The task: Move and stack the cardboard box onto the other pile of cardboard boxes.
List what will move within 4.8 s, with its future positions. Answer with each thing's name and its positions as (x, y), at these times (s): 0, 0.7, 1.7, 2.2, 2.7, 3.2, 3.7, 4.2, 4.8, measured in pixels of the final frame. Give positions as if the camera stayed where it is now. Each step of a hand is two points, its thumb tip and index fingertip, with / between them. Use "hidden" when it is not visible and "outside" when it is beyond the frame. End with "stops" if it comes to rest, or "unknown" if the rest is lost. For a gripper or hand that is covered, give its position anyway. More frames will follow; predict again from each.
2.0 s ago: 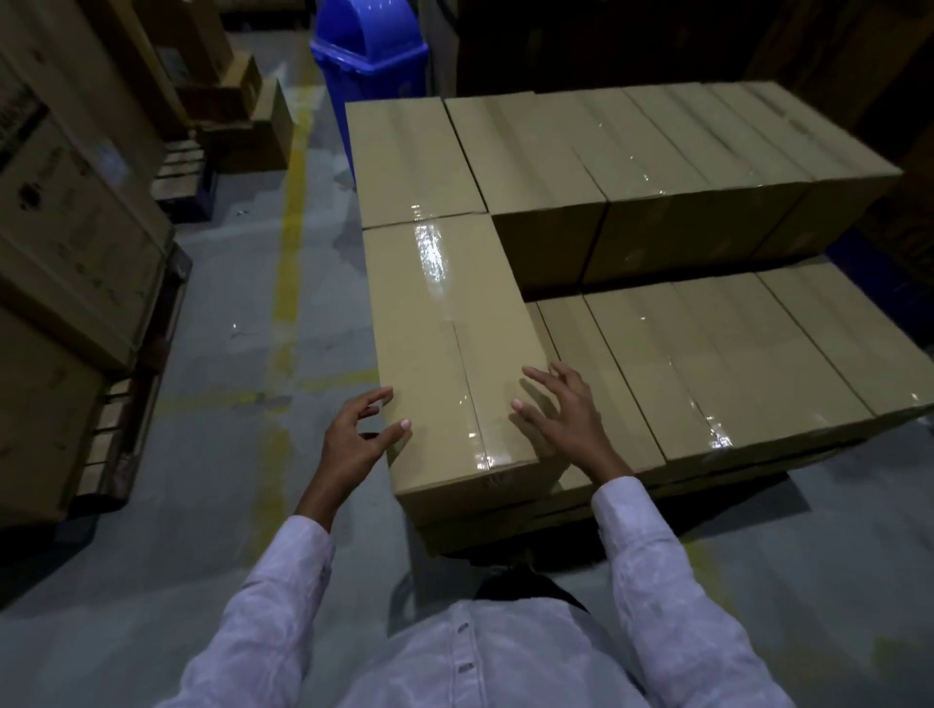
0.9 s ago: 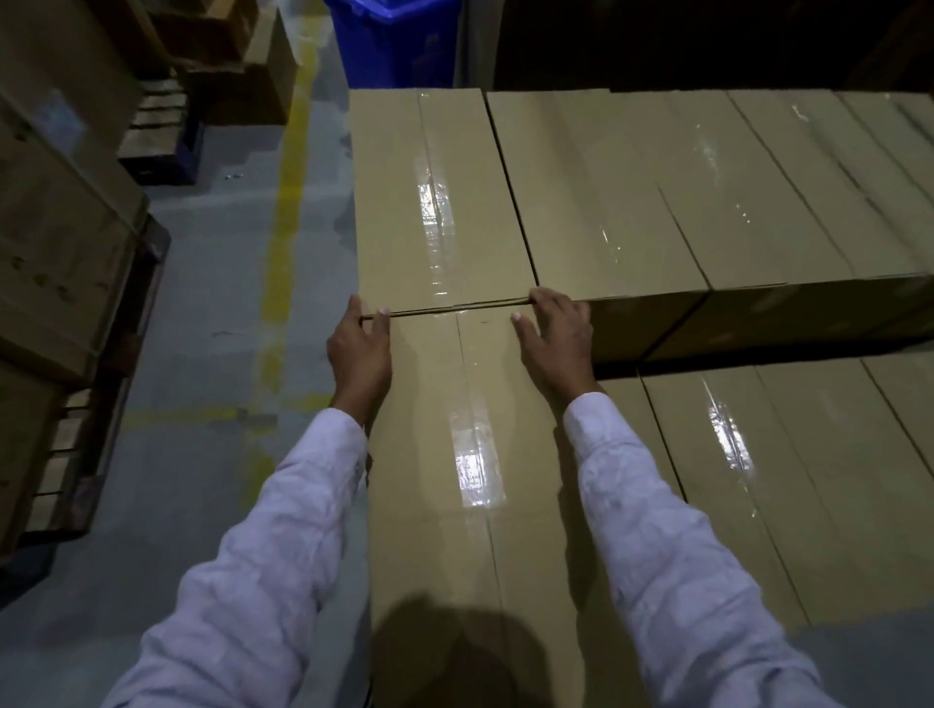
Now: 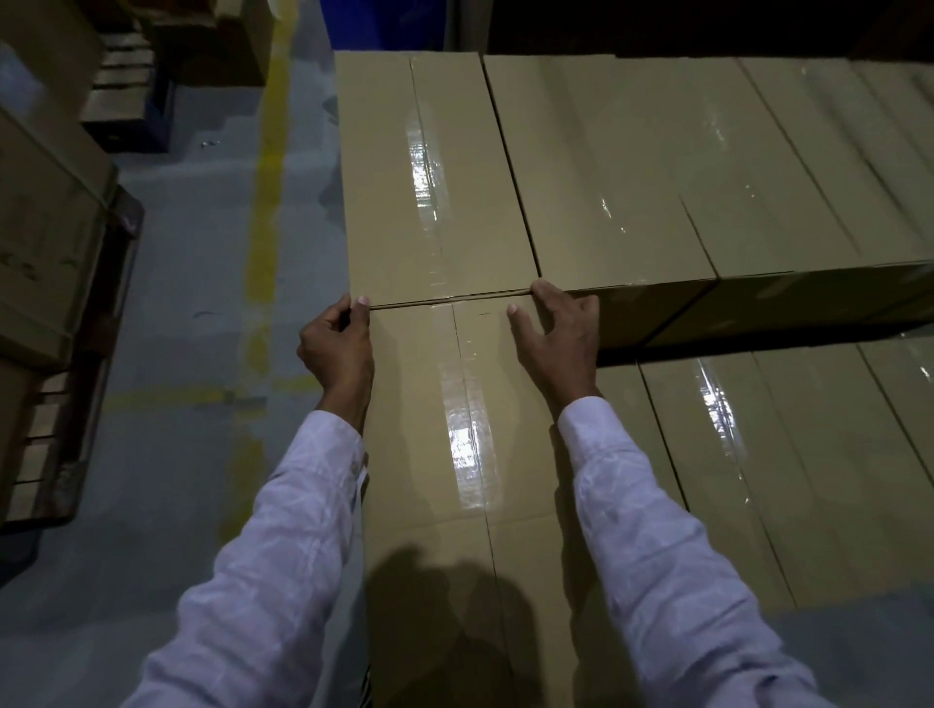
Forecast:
long taped cardboard box: (476, 496) (483, 498) (489, 529) (489, 529) (489, 529) (489, 529) (489, 529) (489, 529) (477, 522)
left hand: (362, 294)/(347, 294) (365, 294)/(349, 293) (416, 484)/(402, 457) outside outside outside outside outside outside
right hand: (516, 300)/(536, 281) (514, 302)/(553, 277) (604, 464)/(604, 453) outside/(624, 688) outside outside outside outside outside/(616, 646)

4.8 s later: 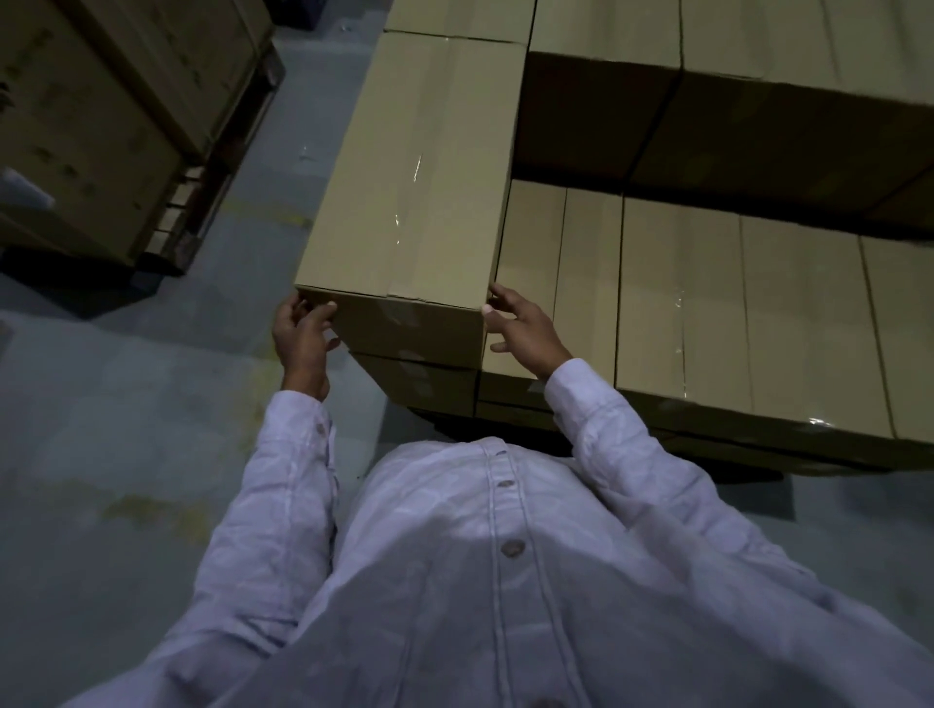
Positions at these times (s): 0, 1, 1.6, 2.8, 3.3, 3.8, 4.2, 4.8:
long taped cardboard box: (420, 175) (420, 177) (424, 187) (431, 189) (435, 183) (433, 190) (411, 189) (411, 189)
left hand: (333, 302)/(307, 291) (295, 278)/(310, 256) (360, 181)/(351, 156) (414, 74)/(404, 44) (418, 76)/(412, 46) (421, 75)/(414, 51) (426, 74)/(421, 39) (640, 391)/(668, 382)
right hand: (482, 302)/(490, 281) (481, 264)/(496, 246) (478, 170)/(499, 138) (504, 66)/(529, 54) (509, 60)/(533, 57) (512, 61)/(531, 55) (545, 89)/(553, 76) (676, 450)/(691, 433)

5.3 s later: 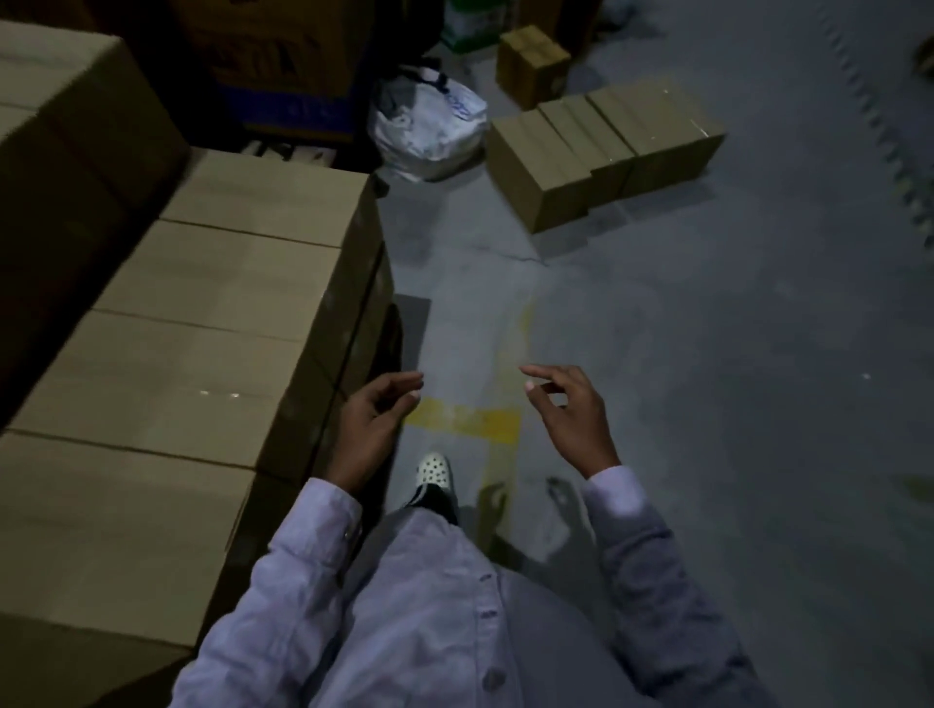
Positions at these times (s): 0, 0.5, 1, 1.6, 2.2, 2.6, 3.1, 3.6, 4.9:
long taped cardboard box: (536, 165) (536, 165) (536, 165) (536, 165) (536, 165) (531, 166) (539, 146) (533, 48) (314, 232)
left hand: (416, 392)/(421, 376) (481, 209)/(486, 201) (546, 108)/(551, 103) (583, 63)/(584, 60) (560, 138)/(550, 137) (533, 176)/(525, 168) (550, 153)/(538, 144) (583, 52)/(567, 44) (414, 225)/(383, 232)
right hand: (530, 379)/(522, 365) (572, 229)/(568, 219) (628, 122)/(625, 118) (637, 54)/(631, 53) (599, 130)/(593, 125) (570, 173)/(567, 165) (573, 148)/(570, 132) (602, 42)/(585, 28) (390, 176)/(355, 175)

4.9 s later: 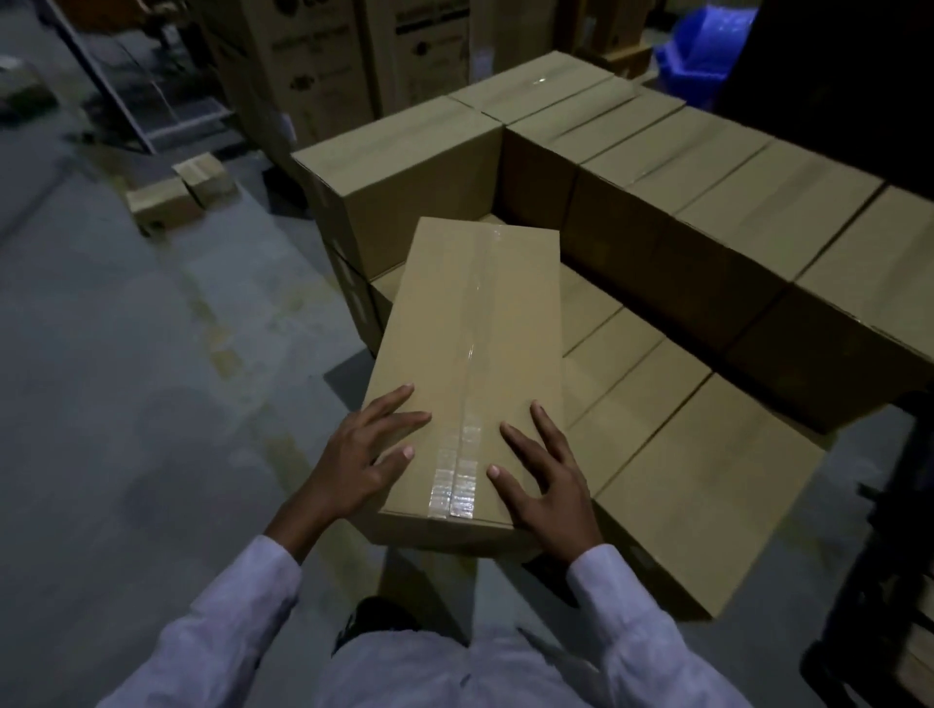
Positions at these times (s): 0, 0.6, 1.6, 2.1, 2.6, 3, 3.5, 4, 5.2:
long taped cardboard box: (473, 365) (416, 245) (430, 227) (430, 216) (439, 206) (448, 203) (453, 198) stops
left hand: (411, 440)/(423, 407) (350, 269)/(367, 253) (321, 260)/(343, 230) (323, 241)/(346, 203) (332, 225)/(356, 201) (342, 226)/(359, 206) (353, 222)/(361, 207) stops
right hand: (494, 464)/(504, 419) (389, 297)/(407, 277) (343, 269)/(393, 265) (350, 264)/(391, 253) (360, 248)/(402, 243) (372, 244)/(411, 238) (378, 237)/(417, 233) (381, 239)/(420, 233) (389, 251)/(424, 237)

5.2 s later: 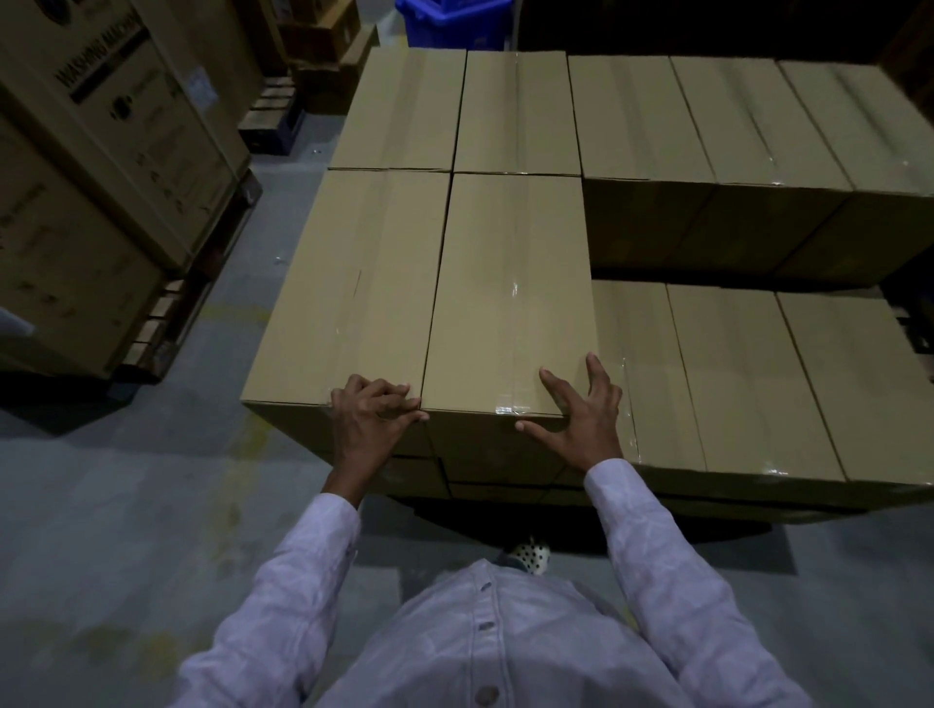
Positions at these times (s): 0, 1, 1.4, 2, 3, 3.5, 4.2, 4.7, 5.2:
left hand: (425, 409)/(412, 392) (424, 406)/(413, 391) (420, 407)/(408, 391) (421, 404)/(412, 390) (418, 398)/(410, 384) (427, 389)/(417, 382) (455, 223)/(439, 217) (459, 201)/(450, 187) (454, 202)/(450, 186)
right hand: (521, 421)/(542, 372) (521, 417)/(543, 369) (520, 417)/(544, 367) (515, 410)/(544, 365) (517, 403)/(539, 364) (513, 395)/(535, 369) (474, 215)/(482, 205) (512, 188)/(529, 185) (516, 183)/(522, 191)

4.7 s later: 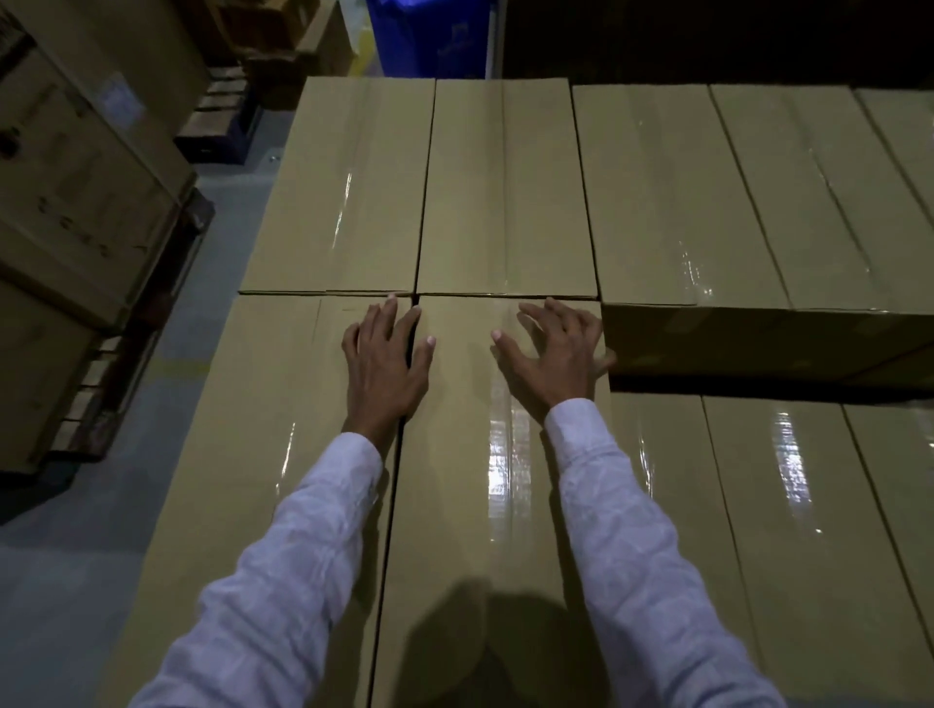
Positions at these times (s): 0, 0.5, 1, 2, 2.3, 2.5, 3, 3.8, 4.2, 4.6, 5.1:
left hand: (425, 333)/(413, 307) (418, 334)/(412, 306) (423, 335)/(420, 308) (423, 336)/(422, 294) (422, 335)/(421, 293) (425, 332)/(422, 294) (425, 404)/(415, 364) (410, 483)/(394, 427) (408, 474)/(395, 416) (425, 408)/(405, 361) (435, 333)/(417, 291)
right hand: (499, 327)/(524, 308) (505, 325)/(515, 327) (497, 338)/(512, 336) (528, 312)/(560, 289) (527, 313)/(560, 289) (530, 321)/(563, 287) (500, 404)/(514, 377) (419, 530)/(430, 488) (418, 524)/(430, 481) (431, 478)/(425, 454) (515, 330)/(531, 305)

